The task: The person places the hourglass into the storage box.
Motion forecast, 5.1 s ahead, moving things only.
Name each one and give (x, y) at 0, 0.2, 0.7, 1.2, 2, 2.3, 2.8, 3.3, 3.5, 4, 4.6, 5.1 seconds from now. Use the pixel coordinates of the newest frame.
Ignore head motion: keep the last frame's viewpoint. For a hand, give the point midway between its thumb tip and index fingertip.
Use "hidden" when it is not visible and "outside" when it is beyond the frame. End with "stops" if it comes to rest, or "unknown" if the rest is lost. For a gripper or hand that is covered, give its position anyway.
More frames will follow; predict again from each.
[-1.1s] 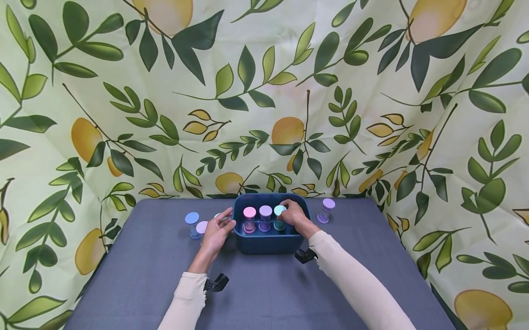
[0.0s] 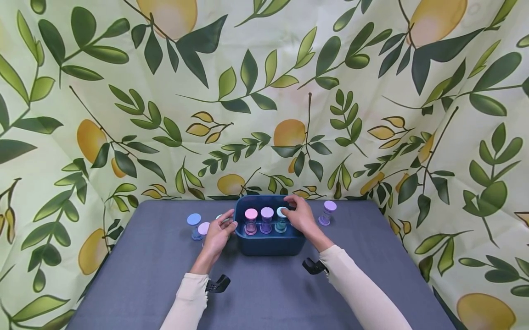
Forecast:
right hand: (286, 206) (289, 204) (303, 199) (320, 198) (339, 199) (340, 201) (339, 205) (336, 207) (336, 208) (334, 210) (336, 211) (339, 209)

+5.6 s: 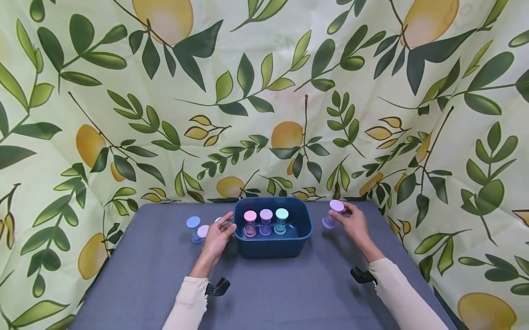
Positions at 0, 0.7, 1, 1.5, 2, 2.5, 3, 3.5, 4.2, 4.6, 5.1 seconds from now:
purple hourglass: (333, 214) (329, 214) (328, 213) (317, 211) (302, 211) (289, 212) (277, 216) (262, 219) (251, 227) (248, 229) (247, 231)
right hand: (340, 209) (336, 208) (333, 207) (323, 204) (307, 205) (293, 208) (279, 212) (264, 216) (252, 228) (248, 233) (248, 236)

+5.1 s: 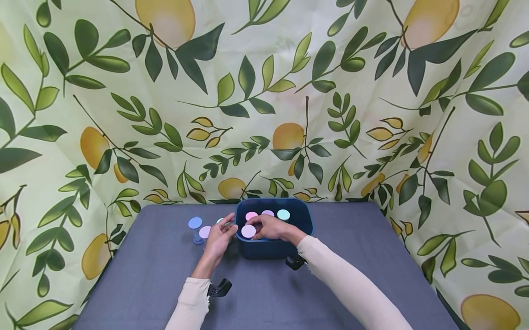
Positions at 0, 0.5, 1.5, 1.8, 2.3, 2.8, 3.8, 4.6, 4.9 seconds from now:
right hand: (250, 237) (252, 238) (255, 237) (259, 235) (274, 226) (292, 212) (313, 210) stops

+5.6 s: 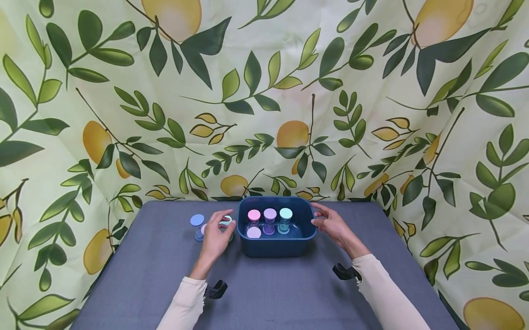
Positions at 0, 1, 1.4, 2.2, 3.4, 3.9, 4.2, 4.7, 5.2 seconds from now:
blue hourglass: (198, 227) (198, 227) (198, 227) (199, 227) (199, 227) (195, 228) (188, 225) (182, 215) (190, 211)
left hand: (235, 218) (204, 220) (196, 222) (195, 224) (197, 223) (194, 223) (187, 220) (182, 209) (190, 205)

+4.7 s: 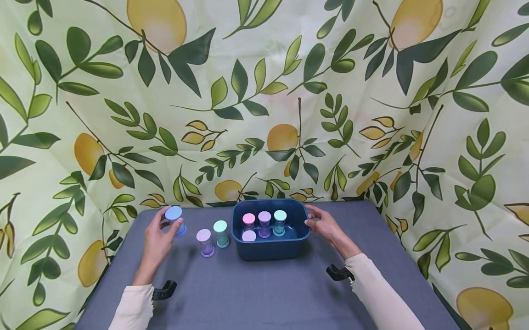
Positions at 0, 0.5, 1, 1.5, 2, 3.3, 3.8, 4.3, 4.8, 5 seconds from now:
blue hourglass: (176, 221) (183, 217) (197, 211) (219, 206) (238, 208) (274, 218) (280, 221) (287, 226) (290, 227) (291, 228)
left hand: (175, 215) (183, 210) (198, 206) (222, 201) (241, 201) (278, 214) (285, 217) (292, 224) (295, 229) (296, 231)

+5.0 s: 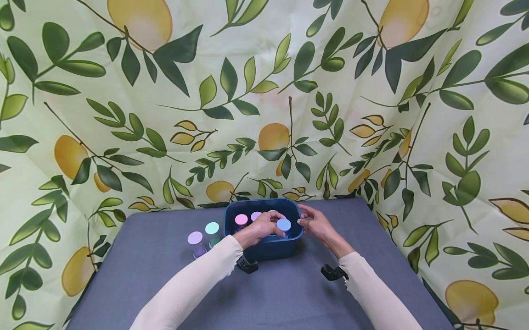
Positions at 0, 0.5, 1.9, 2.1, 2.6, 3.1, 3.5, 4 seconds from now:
left hand: (289, 231) (290, 236) (289, 239) (289, 239) (290, 239) (291, 234) (283, 225) (278, 217)

